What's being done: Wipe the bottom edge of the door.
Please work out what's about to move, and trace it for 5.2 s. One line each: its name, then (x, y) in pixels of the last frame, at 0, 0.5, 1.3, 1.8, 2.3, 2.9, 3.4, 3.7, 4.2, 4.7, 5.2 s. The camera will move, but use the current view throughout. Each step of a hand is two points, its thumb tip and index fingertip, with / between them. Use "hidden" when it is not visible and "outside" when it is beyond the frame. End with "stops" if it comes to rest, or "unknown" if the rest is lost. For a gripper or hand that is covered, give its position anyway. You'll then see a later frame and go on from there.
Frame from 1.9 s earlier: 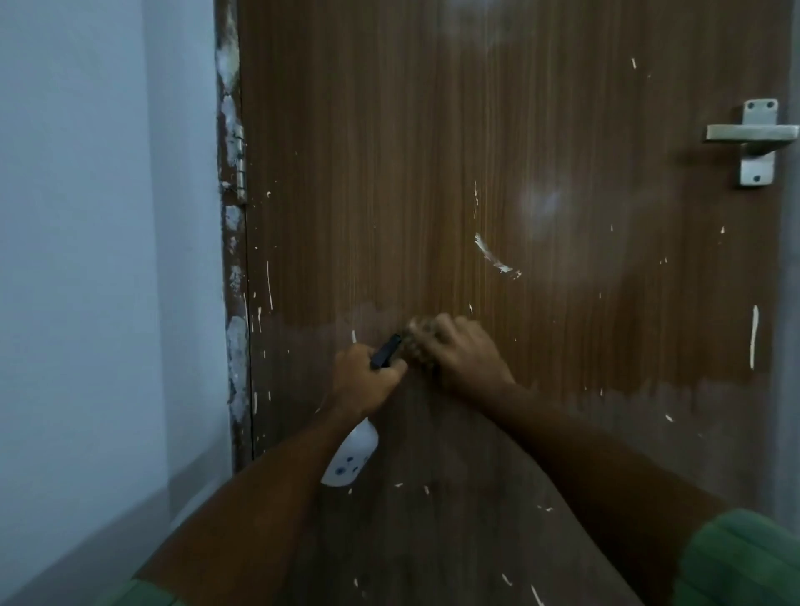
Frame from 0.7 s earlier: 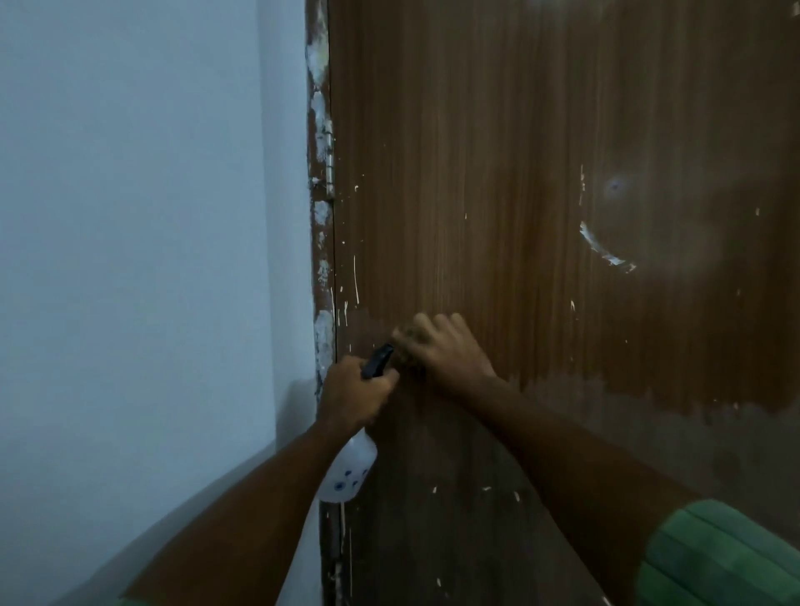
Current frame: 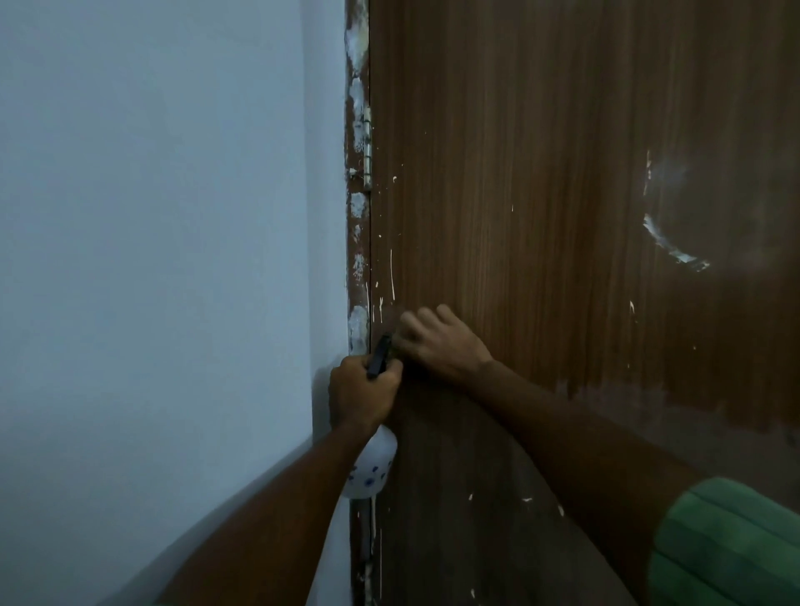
white spray bottle with black nozzle: (378, 446) (378, 434) (381, 520) (363, 516) (406, 538) (464, 562) (469, 572) (498, 560) (538, 536) (588, 552) (635, 556)
striped cleaning cloth: (402, 337) (382, 298) (394, 354) (378, 378) (435, 441) (504, 400) (537, 373) (544, 365) (604, 375) (651, 391) (697, 427)
left hand: (393, 359)/(392, 379) (382, 347)/(385, 367) (398, 425)/(394, 444) (372, 423)/(378, 445) (428, 441)/(426, 464) (494, 466)/(492, 481) (515, 486)/(507, 503) (545, 476)/(533, 498) (564, 444)/(557, 471) (622, 462)/(617, 484) (669, 463)/(666, 486)
right hand: (419, 358)/(392, 327) (398, 323)/(390, 282) (412, 380)/(395, 338) (400, 406)/(382, 369) (455, 461)/(419, 431) (525, 418)/(505, 374) (563, 393)/(537, 348) (568, 384)/(546, 339) (619, 394)/(611, 352) (664, 418)/(666, 369) (706, 457)/(708, 410)

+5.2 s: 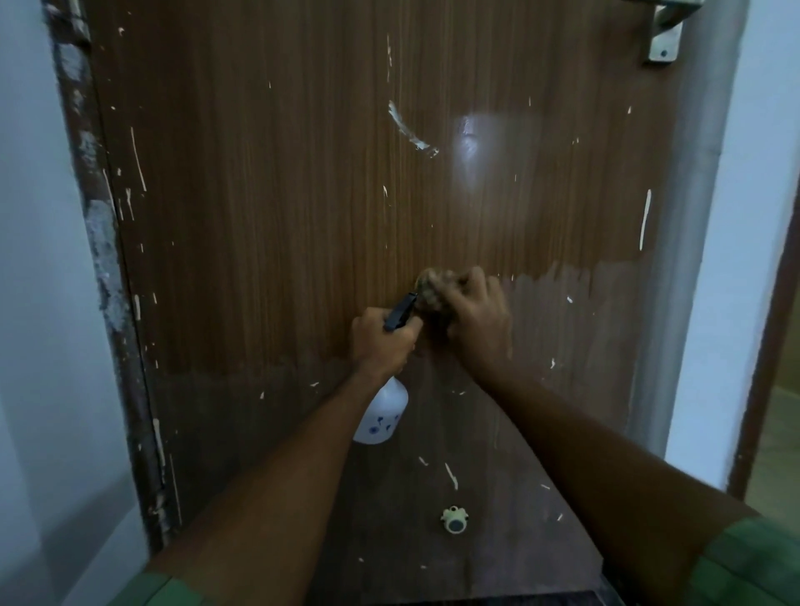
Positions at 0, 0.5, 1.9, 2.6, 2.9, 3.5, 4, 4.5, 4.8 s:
white spray bottle with black nozzle: (388, 397) (418, 404) (492, 401) (552, 395) (575, 361) (583, 348) (584, 364) (567, 452) (557, 470)
striped cleaning cloth: (435, 291) (469, 332) (555, 338) (590, 286) (620, 274) (633, 263) (629, 295) (616, 310) (597, 418)
left hand: (413, 321)/(411, 338) (449, 328)/(449, 345) (521, 324)/(521, 344) (593, 317)/(583, 340) (608, 281)/(603, 302) (618, 270)/(617, 291) (626, 284)/(621, 307) (605, 380)/(598, 398) (592, 402)/(588, 419)
right hand: (441, 313)/(442, 275) (459, 363)/(456, 324) (568, 349)/(560, 319) (598, 307)/(604, 273) (632, 301)/(632, 263) (643, 290)/(648, 253) (629, 320)/(633, 281) (624, 334)/(626, 297) (617, 425)/(587, 402)

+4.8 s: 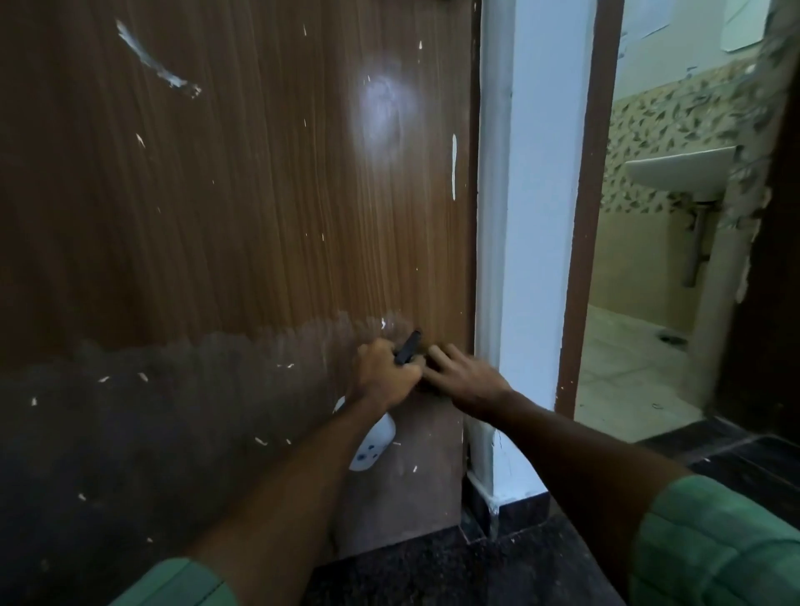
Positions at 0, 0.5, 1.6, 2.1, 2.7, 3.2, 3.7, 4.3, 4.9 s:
white spray bottle with black nozzle: (379, 431) (357, 425) (301, 440) (267, 456) (225, 461) (177, 506) (160, 508) (84, 524) (19, 534)
striped cleaning cloth: (431, 372) (431, 353) (379, 310) (343, 346) (309, 387) (267, 366) (222, 343) (176, 340) (120, 359)
left hand: (417, 358)/(406, 375) (396, 352)/(380, 374) (336, 362)/(320, 384) (305, 373)/(285, 396) (271, 376)/(252, 398) (232, 415)/(207, 438) (215, 410)/(189, 436) (158, 420)/(134, 445) (81, 424)/(64, 447)
right hand: (450, 376)/(421, 358) (446, 369)/(437, 339) (381, 334)/(380, 294) (349, 365)/(338, 329) (317, 396)/(292, 369) (274, 377)/(252, 345) (242, 355)/(223, 319) (191, 354)/(178, 320) (133, 385)/(122, 339)

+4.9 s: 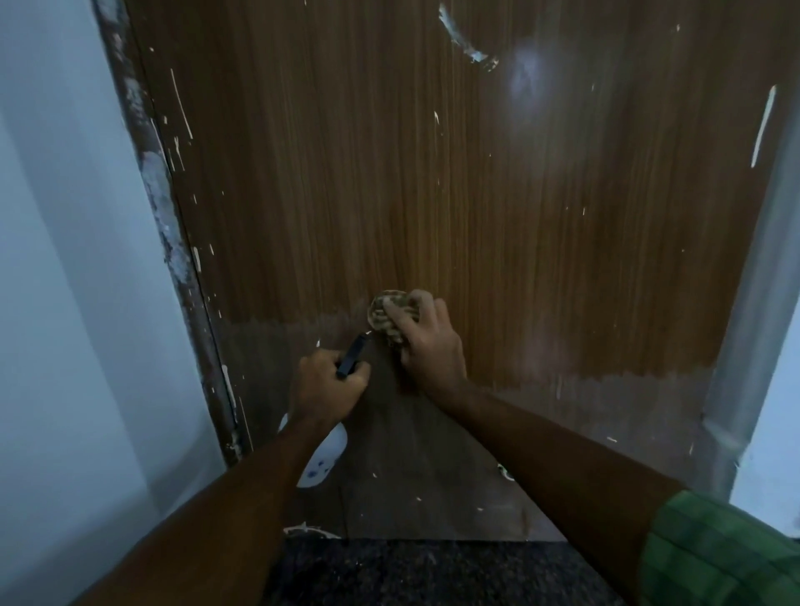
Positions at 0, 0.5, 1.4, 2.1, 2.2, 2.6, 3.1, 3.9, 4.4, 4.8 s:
white spray bottle with black nozzle: (329, 445) (303, 455) (259, 487) (256, 482) (248, 479) (221, 459) (212, 460) (237, 535) (220, 505) (228, 508)
striped cleaning cloth: (390, 316) (355, 358) (313, 405) (285, 309) (283, 306) (266, 396) (209, 325) (252, 369) (252, 440) (268, 461)
left hand: (360, 367)/(354, 383) (331, 376)/(326, 394) (281, 400)/(277, 420) (274, 387)/(270, 406) (264, 383)/(260, 397) (230, 368)/(229, 383) (213, 370)/(212, 392) (254, 433)/(252, 448) (221, 416)/(226, 440) (245, 413)/(246, 440)
right hand: (397, 340)/(393, 299) (361, 376)/(345, 339) (335, 423)/(305, 394) (302, 320)/(282, 281) (300, 317)/(281, 281) (285, 401)/(250, 390) (235, 335)/(211, 310) (269, 390)/(253, 345) (257, 443)/(246, 417) (276, 478)/(261, 459)

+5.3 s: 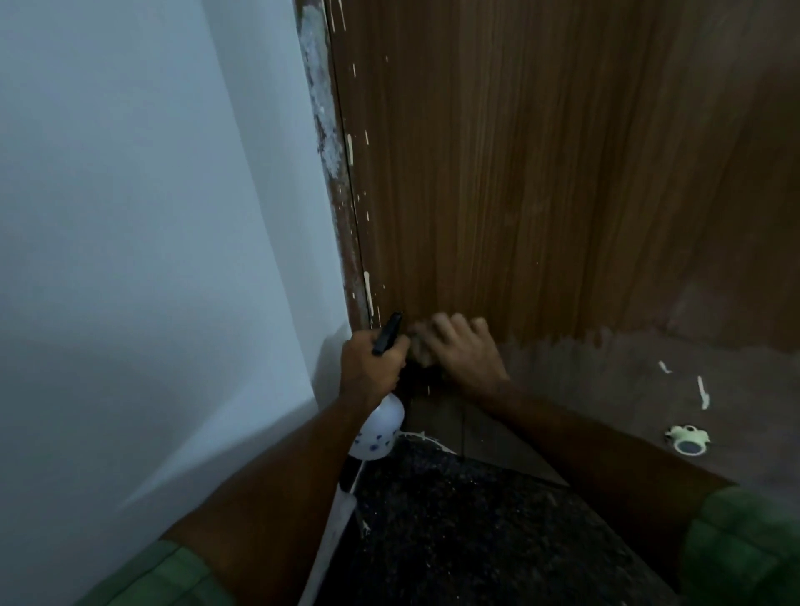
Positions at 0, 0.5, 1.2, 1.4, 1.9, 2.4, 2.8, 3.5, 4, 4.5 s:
white spray bottle with black nozzle: (381, 417) (423, 414) (465, 332) (460, 366) (472, 432) (510, 457) (547, 444) (570, 443) (651, 449) (719, 459)
striped cleaning cloth: (425, 346) (472, 353) (535, 170) (517, 294) (543, 359) (643, 339) (662, 342) (699, 409) (786, 366) outside
left hand: (402, 339)/(403, 358) (456, 336)/(451, 355) (484, 244)/(486, 265) (491, 284)/(490, 301) (518, 362)/(503, 382) (583, 407)/(556, 417) (612, 384)/(588, 400) (644, 390)/(621, 404) (725, 382)/(709, 401) outside/(758, 398)
right hand: (438, 362)/(428, 325) (483, 365)/(473, 330) (556, 191)/(566, 132) (537, 310)/(518, 264) (558, 368)/(543, 343) (658, 346)/(645, 301) (687, 359)/(667, 316) (705, 405)/(682, 382) (799, 372)/outside outside

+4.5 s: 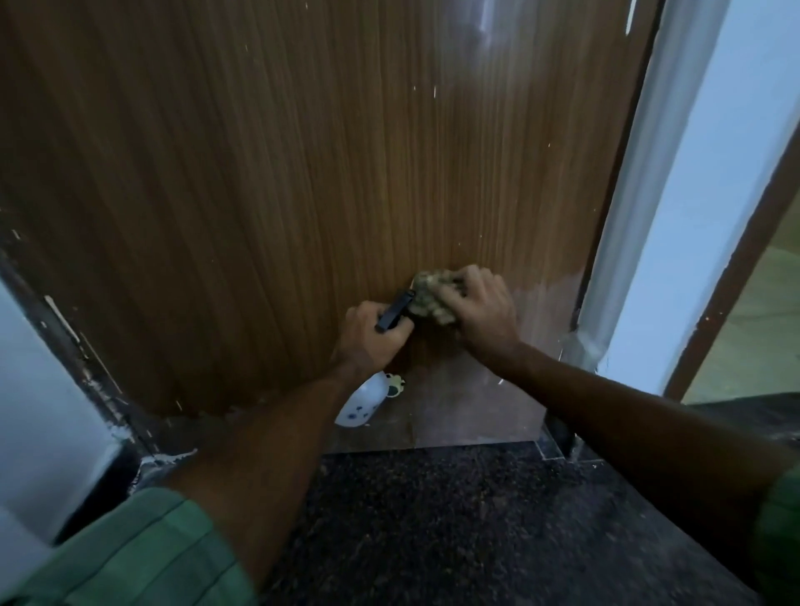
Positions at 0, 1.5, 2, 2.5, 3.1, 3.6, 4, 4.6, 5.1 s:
white spray bottle with black nozzle: (365, 394) (447, 422) (444, 440) (445, 443) (406, 457) (374, 462) (327, 470) (291, 476) (296, 485)
striped cleaning cloth: (436, 297) (546, 336) (523, 397) (530, 390) (479, 379) (453, 410) (428, 351) (373, 399) (423, 398)
left hand: (410, 318)/(394, 340) (512, 360)/(486, 370) (506, 383)/(479, 394) (499, 389)/(474, 400) (455, 396)/(431, 410) (422, 400)/(406, 412) (389, 414)/(366, 426) (354, 414)/(332, 427) (358, 426)/(341, 441)
right hand: (442, 311)/(440, 275) (563, 356)/(554, 319) (550, 406)/(520, 392) (541, 404)/(525, 379) (483, 388)/(479, 365) (467, 416)/(449, 399) (441, 362)/(429, 333) (381, 395)/(370, 386) (432, 406)/(430, 406)

